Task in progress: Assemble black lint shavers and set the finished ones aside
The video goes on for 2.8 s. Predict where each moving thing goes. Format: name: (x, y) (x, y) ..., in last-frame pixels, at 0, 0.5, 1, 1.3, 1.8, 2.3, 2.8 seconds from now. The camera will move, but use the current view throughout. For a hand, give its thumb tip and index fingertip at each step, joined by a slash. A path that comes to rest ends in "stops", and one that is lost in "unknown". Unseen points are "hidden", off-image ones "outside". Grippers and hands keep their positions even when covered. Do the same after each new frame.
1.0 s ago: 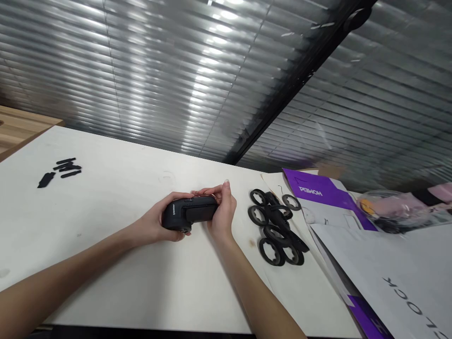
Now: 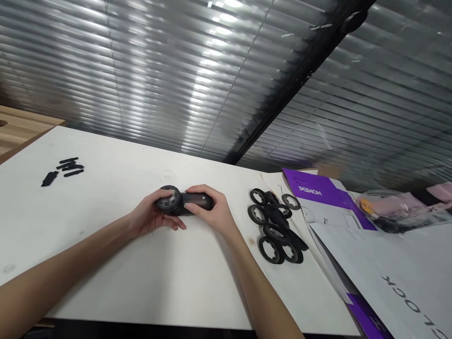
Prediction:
left hand: (175, 191)/(183, 204) (175, 190)/(181, 205) (174, 193)/(175, 210) (174, 191)/(172, 210) (176, 191)/(178, 208) (177, 192)/(175, 209) (167, 180)/(177, 206)
right hand: (185, 202)/(187, 194) (181, 206)/(180, 194) (184, 206)/(181, 197) (187, 204)/(184, 195) (186, 206)/(183, 195) (181, 210)/(176, 196) (177, 213)/(179, 195)

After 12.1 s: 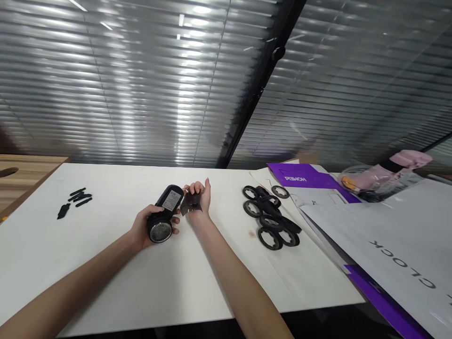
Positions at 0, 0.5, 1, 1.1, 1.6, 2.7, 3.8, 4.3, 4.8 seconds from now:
black lint shaver: (165, 214) (160, 211) (154, 207) (154, 207) (156, 205) (156, 206) (154, 210) (159, 216) (160, 216)
translucent dark lint container: (191, 202) (185, 204) (176, 198) (176, 197) (176, 196) (176, 196) (180, 196) (183, 198) (185, 200)
left hand: (163, 208)/(176, 203) (158, 206)/(175, 201) (154, 201)/(168, 189) (153, 201)/(168, 189) (154, 202)/(166, 198) (154, 201)/(166, 197) (155, 203)/(168, 206) (157, 210)/(174, 214) (159, 210)/(173, 217)
right hand: (213, 173)/(198, 193) (192, 174)/(186, 193) (176, 176)/(170, 189) (174, 176)/(168, 190) (173, 178)/(171, 194) (174, 178)/(170, 194) (178, 177)/(176, 192) unknown

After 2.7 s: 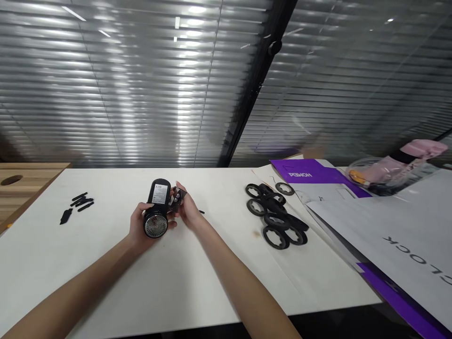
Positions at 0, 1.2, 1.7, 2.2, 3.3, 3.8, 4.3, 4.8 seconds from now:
black lint shaver: (157, 208) (155, 212) (161, 219) (162, 219) (166, 214) (176, 219) stops
translucent dark lint container: (177, 198) (182, 198) (184, 199) (187, 201) (190, 196) (184, 199) hidden hidden
left hand: (155, 203)/(167, 199) (155, 205)/(169, 208) (158, 213)/(176, 216) (160, 212)/(175, 218) (164, 200)/(176, 211) (171, 198)/(187, 213) (167, 196)/(189, 206) (168, 196)/(192, 209)

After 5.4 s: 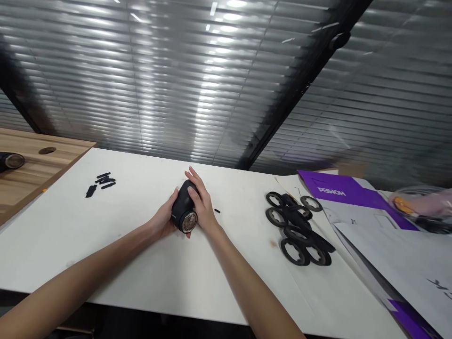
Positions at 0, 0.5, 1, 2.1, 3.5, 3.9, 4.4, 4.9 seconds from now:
black lint shaver: (185, 206) (187, 202) (189, 204) (183, 189) stops
left hand: (180, 187)/(200, 200) (197, 208)/(196, 201) (197, 211)/(198, 191) (178, 196)/(181, 180) (178, 196)/(181, 182) (180, 197)/(182, 182) (178, 194)/(180, 180) (182, 196)/(180, 180)
right hand: (189, 187)/(184, 173) (194, 179)/(188, 178) (203, 175)/(193, 184) (187, 188)/(184, 183) (186, 188)/(184, 184) (186, 188)/(186, 184) (186, 187)/(186, 178) (181, 184)/(186, 183)

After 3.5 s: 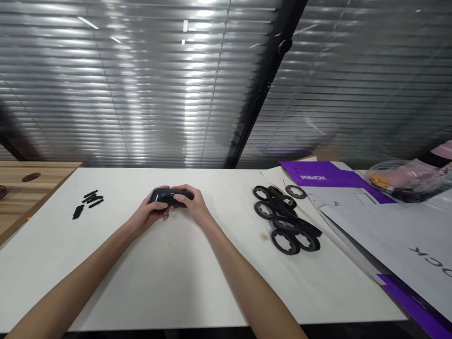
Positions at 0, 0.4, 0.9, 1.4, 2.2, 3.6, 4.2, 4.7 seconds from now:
black lint shaver: (172, 197) (172, 197) (170, 196) (170, 196) (170, 196) (171, 192) (165, 195) (177, 205)
left hand: (167, 204)/(169, 190) (169, 204)/(170, 189) (166, 202)/(168, 187) (170, 203)/(168, 187) (170, 203)/(168, 188) (156, 182)/(168, 193) (149, 180)/(161, 195) (174, 204)/(178, 197)

